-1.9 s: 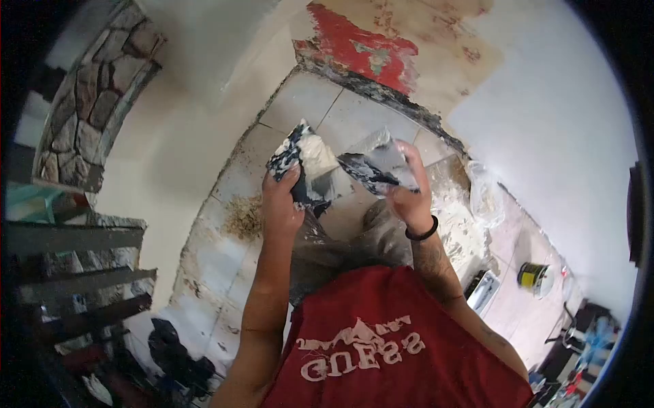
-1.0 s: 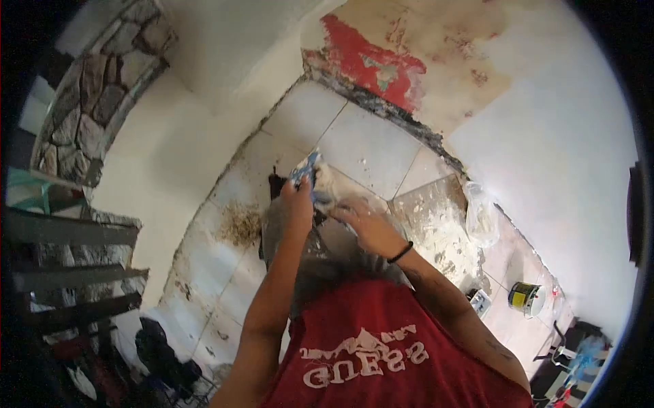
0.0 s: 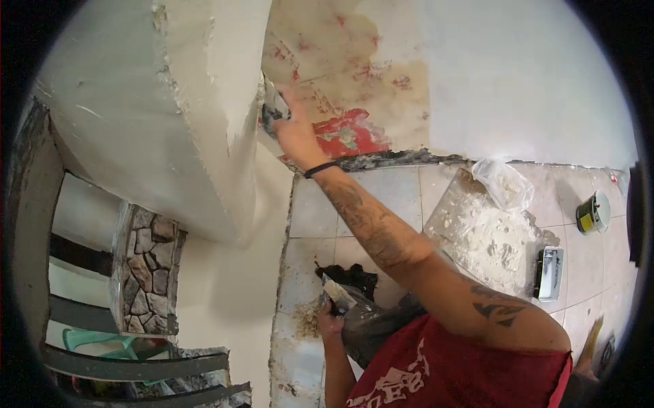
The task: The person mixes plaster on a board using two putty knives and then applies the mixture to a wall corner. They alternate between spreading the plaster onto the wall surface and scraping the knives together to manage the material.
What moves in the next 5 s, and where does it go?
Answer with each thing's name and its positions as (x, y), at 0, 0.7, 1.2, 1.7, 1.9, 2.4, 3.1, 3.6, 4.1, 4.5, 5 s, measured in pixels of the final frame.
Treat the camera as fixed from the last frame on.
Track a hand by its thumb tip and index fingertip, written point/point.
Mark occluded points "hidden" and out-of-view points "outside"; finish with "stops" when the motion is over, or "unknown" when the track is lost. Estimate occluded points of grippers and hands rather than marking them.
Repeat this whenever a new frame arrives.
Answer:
wide metal putty knife: (338, 294) (338, 295) (338, 295) (337, 306) (338, 297) (335, 305) (337, 300) (333, 282) (327, 252) (334, 259) (340, 256)
wide metal putty knife: (272, 106) (264, 108) (274, 99) (279, 173) (272, 104) (275, 157) (277, 136) (275, 235) (361, 237) (368, 246) (370, 272)
left hand: (327, 303)/(333, 293) (329, 300)/(333, 292) (331, 298)/(334, 290) (331, 298)/(335, 290) (331, 299)/(335, 293) (330, 299)/(332, 292) (329, 301)/(333, 295) (328, 294)/(332, 288) (318, 258)/(311, 248) (319, 261)/(322, 258) (325, 257)/(334, 262)
right hand: (276, 125)/(275, 87) (265, 136)/(267, 95) (277, 124)/(279, 87) (279, 194)/(280, 148) (274, 127)/(278, 91) (275, 180)/(281, 139) (277, 155)/(283, 123) (279, 255)/(274, 209) (376, 255)/(352, 227) (390, 254)/(363, 240) (398, 278)/(363, 276)

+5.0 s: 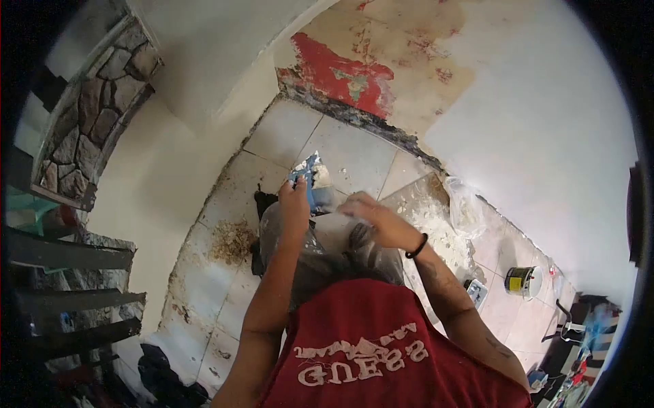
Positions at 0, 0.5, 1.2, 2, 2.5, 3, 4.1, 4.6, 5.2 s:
wide metal putty knife: (314, 182) (308, 183) (314, 194) (345, 211) (328, 204) (343, 197) (397, 227) (301, 227) (299, 279)
wide metal putty knife: (349, 210) (350, 216) (373, 192) (366, 189) (353, 223) (396, 192) (427, 234) (357, 232) (352, 228)
left hand: (299, 176)/(304, 185) (290, 173)/(294, 177) (294, 184)/(303, 184) (338, 194)/(343, 194) (333, 196)/(332, 197) (333, 190)/(338, 183) (387, 216)/(391, 212) (284, 222)/(285, 212) (282, 278)/(280, 270)
right hand: (373, 229)/(343, 211) (378, 230)/(345, 218) (390, 216)/(371, 184) (377, 199)/(365, 181) (363, 222)/(344, 208) (413, 203)/(398, 169) (429, 242)/(420, 223) (368, 222)/(355, 218) (352, 221)/(352, 219)

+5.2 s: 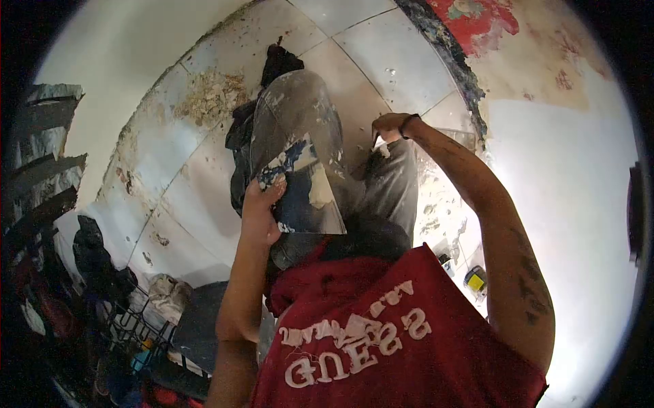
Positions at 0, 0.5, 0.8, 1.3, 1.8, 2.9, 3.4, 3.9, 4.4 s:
wide metal putty knife: (305, 191) (301, 176) (332, 158) (447, 141) (436, 147) (436, 132) (409, 97) (299, 132) (280, 143)
wide metal putty knife: (380, 142) (383, 155) (437, 145) (478, 186) (490, 159) (466, 168) (441, 167) (537, 61) hidden
left hand: (280, 180)/(278, 164) (278, 164)/(279, 152) (312, 152)/(312, 137) (444, 129)/(447, 121) (435, 128)/(434, 120) (432, 111)/(435, 104) (401, 84)/(383, 71) (281, 121)/(288, 117) (268, 137)/(280, 128)
right hand: (386, 134)/(385, 132) (410, 143)/(395, 144) (458, 150)/(442, 137) (465, 202)/(486, 176) (490, 189)/(501, 148) (467, 192)/(477, 159) (446, 200)/(443, 159) (536, 88)/(538, 59) unknown

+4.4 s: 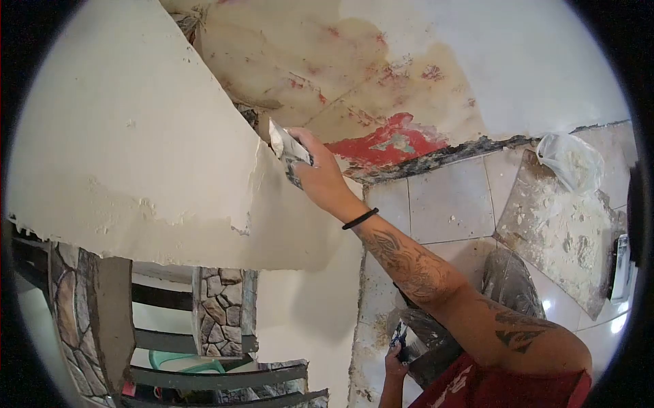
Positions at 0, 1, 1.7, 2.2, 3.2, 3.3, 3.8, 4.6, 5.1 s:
wide metal putty knife: (408, 342) (407, 340) (403, 347) (398, 347) (366, 299) (372, 303) (398, 339) (396, 353) (385, 356)
wide metal putty knife: (289, 151) (276, 151) (289, 254) (263, 302) (391, 297) (404, 281) (254, 135) (287, 167) (280, 272)
left hand: (399, 344)/(404, 336) (398, 340)/(404, 333) (396, 338)/(402, 332) (397, 338)/(395, 332) (359, 304)/(360, 295) (365, 310)/(365, 299) (386, 344)/(393, 335) (386, 361)/(390, 353) (383, 361)/(386, 352)
right hand: (301, 168)/(289, 134) (288, 172)/(277, 134) (291, 263)/(277, 222) (272, 308)/(245, 278) (417, 296)/(371, 297) (433, 280)/(394, 283) (284, 154)/(231, 119) (296, 181)/(274, 147) (296, 276)/(272, 259)

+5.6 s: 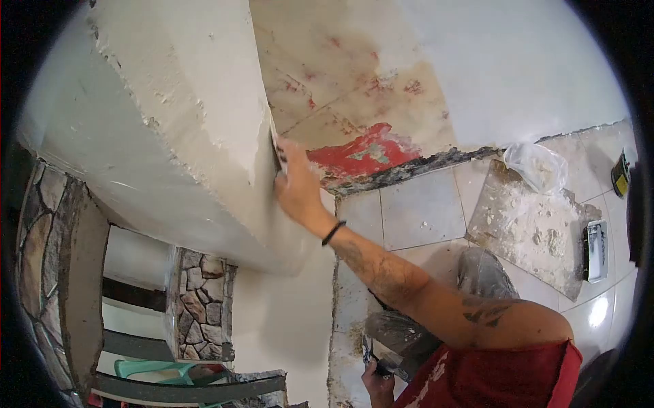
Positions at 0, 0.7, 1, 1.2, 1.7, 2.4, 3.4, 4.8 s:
wide metal putty knife: (376, 355) (374, 355) (374, 350) (373, 350) (372, 323) (370, 262) (393, 348) (395, 287)
wide metal putty knife: (278, 151) (276, 147) (286, 240) (294, 153) (312, 242) (411, 252) (264, 111) (396, 283)
left hand: (370, 358)/(375, 354) (369, 359)/(373, 350) (370, 355)/(373, 344) (365, 353)/(372, 346) (367, 329)/(372, 323) (366, 269)/(360, 260) (377, 343)/(384, 336) (381, 285)/(383, 280)
right hand: (286, 178)/(280, 142) (282, 169)/(278, 135) (297, 258)/(278, 217) (301, 159)/(298, 128) (318, 266)/(301, 217) (427, 258)/(394, 247) (271, 131)/(259, 96) (414, 280)/(386, 281)

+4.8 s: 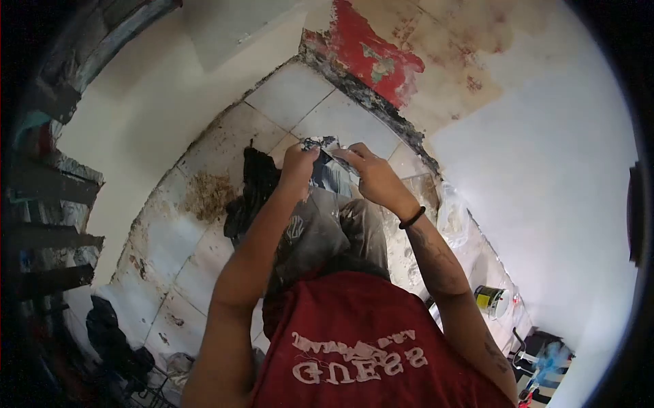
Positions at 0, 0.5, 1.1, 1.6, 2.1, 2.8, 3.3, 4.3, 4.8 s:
wide metal putty knife: (329, 165) (325, 166) (356, 174) (339, 163) (263, 193) (252, 186) (242, 186) (239, 185) (239, 193)
wide metal putty knife: (344, 162) (365, 200) (386, 186) (361, 194) (440, 105) (530, 14) outside (474, 7) outside
left hand: (320, 149)/(321, 148) (321, 150)/(318, 152) (345, 165)/(348, 158) (335, 161)/(332, 159) (247, 189)/(253, 187) (243, 182)/(247, 186) (242, 190)/(244, 188) (239, 182)/(243, 181) (238, 184)/(242, 183)
right hand: (363, 177)/(340, 150) (378, 198)/(351, 175) (398, 209)/(382, 172) (385, 215)/(358, 186) (458, 128)/(449, 93) (514, 20)/(544, 16) (442, 2)/outside (449, 10)/(484, 4) outside

